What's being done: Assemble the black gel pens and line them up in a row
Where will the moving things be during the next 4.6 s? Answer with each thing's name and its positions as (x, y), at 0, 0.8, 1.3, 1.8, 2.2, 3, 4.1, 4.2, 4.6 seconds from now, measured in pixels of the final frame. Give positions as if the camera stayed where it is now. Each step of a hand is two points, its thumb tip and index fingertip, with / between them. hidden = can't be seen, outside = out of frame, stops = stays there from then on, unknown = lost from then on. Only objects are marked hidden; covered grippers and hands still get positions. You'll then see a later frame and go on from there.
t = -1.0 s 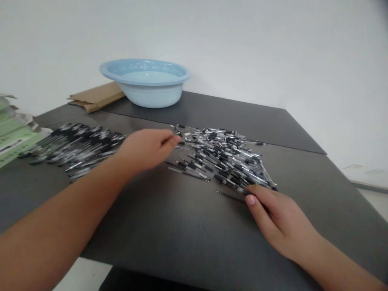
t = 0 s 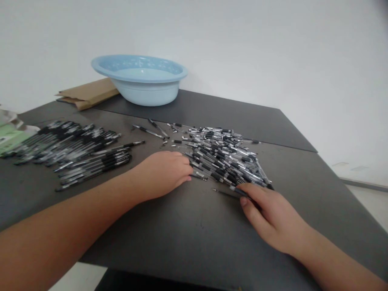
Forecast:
clear pen barrel with black grip: (246, 196) (242, 197) (236, 201) stops
left hand: (191, 178)/(186, 179) (188, 182)/(188, 182) (210, 178)/(204, 178) (209, 175)/(201, 176) (209, 173)/(203, 176) (208, 173)/(201, 175) (212, 177)/(201, 176) stops
right hand: (242, 200)/(236, 201) (237, 199)/(232, 201) (232, 206)/(235, 217) (233, 208)/(237, 218) (233, 208)/(236, 217) (234, 208)/(241, 220) (237, 207)/(231, 214) stops

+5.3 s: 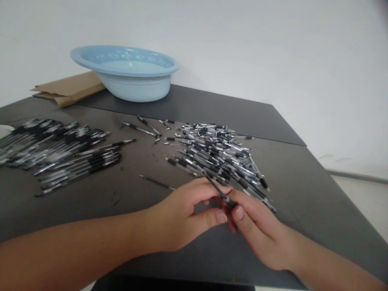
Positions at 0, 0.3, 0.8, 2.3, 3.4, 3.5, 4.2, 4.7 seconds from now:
clear pen barrel with black grip: (226, 199) (213, 207) (191, 192) (189, 191) (190, 191) (192, 191) stops
silver pen tip: hidden hidden hidden hidden (220, 179) (220, 180) (214, 189) (212, 188)
left hand: (228, 221)/(236, 200) (226, 221)/(239, 216) (203, 196)/(210, 197) (202, 192)/(203, 199) (200, 191)/(214, 184) (201, 192)/(213, 188) (203, 195)/(210, 196) (201, 192)/(212, 184)
right hand: (231, 212)/(221, 216) (219, 229)/(208, 223) (241, 165)/(234, 159) (232, 157)/(226, 150) (226, 177)/(226, 162) (222, 188)/(220, 170) (218, 199)/(215, 182) (214, 200)/(209, 186)

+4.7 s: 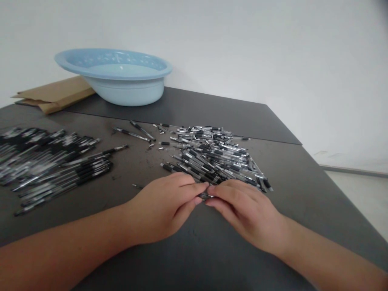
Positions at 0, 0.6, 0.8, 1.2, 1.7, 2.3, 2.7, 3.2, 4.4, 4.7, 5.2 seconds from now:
clear pen barrel with black grip: (192, 199) (191, 198) (192, 197) (191, 194) (191, 195) (192, 200) (191, 200) (191, 200) (186, 199) (186, 197) (185, 189)
silver pen tip: (209, 196) (209, 196) (211, 196) (212, 196) (209, 196) (209, 200) (208, 201) (206, 202) (202, 198) (202, 195) (201, 187)
left hand: (198, 200)/(210, 191) (198, 200)/(211, 190) (198, 200)/(210, 189) (198, 200)/(200, 198) (200, 200)/(201, 197) (201, 205)/(201, 203) (199, 206)/(199, 205) (193, 203)/(196, 208) (196, 200)/(197, 202) (195, 198)/(198, 201) (189, 193)/(199, 188)
right hand: (212, 209)/(206, 194) (214, 208)/(206, 192) (214, 208)/(206, 193) (217, 207)/(208, 189) (218, 206)/(208, 198) (214, 210)/(208, 203) (217, 211)/(207, 206) (210, 206)/(205, 203) (229, 145)/(224, 146) (220, 137)/(218, 134) unknown

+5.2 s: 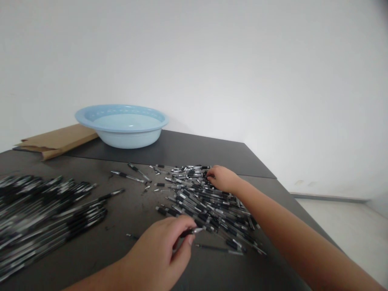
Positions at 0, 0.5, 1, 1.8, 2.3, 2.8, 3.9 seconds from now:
clear pen barrel with black grip: (184, 234) (185, 227) (192, 226) (191, 224) (199, 229) (196, 243) (81, 233)
silver pen tip: (198, 230) (200, 224) (205, 222) (205, 220) (212, 223) hidden hidden
clear pen cap: hidden (212, 189) (215, 217) (217, 217) (217, 222) (212, 237) (107, 223)
left hand: (188, 238)/(197, 231) (190, 228)/(196, 223) (190, 229)/(201, 219) (190, 226)/(196, 223) (194, 238)/(200, 230) (201, 250)/(200, 247) (86, 237)/(93, 220)

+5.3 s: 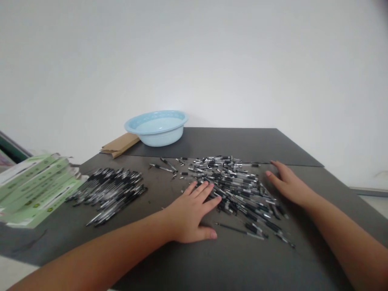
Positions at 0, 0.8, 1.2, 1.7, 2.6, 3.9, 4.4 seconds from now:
left hand: (218, 241)/(222, 199) (218, 223)/(223, 197) (219, 222)/(222, 197) (218, 217)/(220, 197) (216, 215)/(222, 198) stops
right hand: (267, 169)/(269, 160) (231, 157)/(229, 152) (222, 161)/(215, 161) (226, 168)/(217, 169) (253, 174)/(248, 172) (254, 191)/(256, 192) (252, 192)/(252, 195)

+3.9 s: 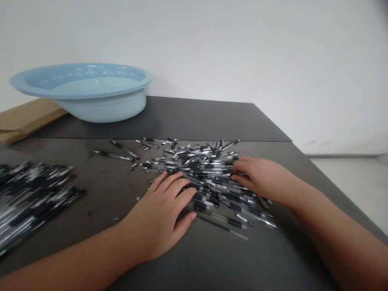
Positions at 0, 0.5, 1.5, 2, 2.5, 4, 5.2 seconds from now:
clear pen barrel with black grip: hidden hidden hidden hidden hidden (203, 152) (179, 221)
left hand: (193, 212)/(198, 193) (192, 212)/(199, 192) (191, 212)/(199, 186) (192, 211)/(199, 185) (192, 210)/(198, 185) (207, 148)/(203, 146) (187, 227)/(192, 225)
right hand: (235, 176)/(237, 177) (233, 178)/(233, 181) (240, 176)/(237, 179) (237, 175)/(238, 180) (284, 194)/(293, 197) (261, 176)/(250, 171) (216, 235)/(218, 232)

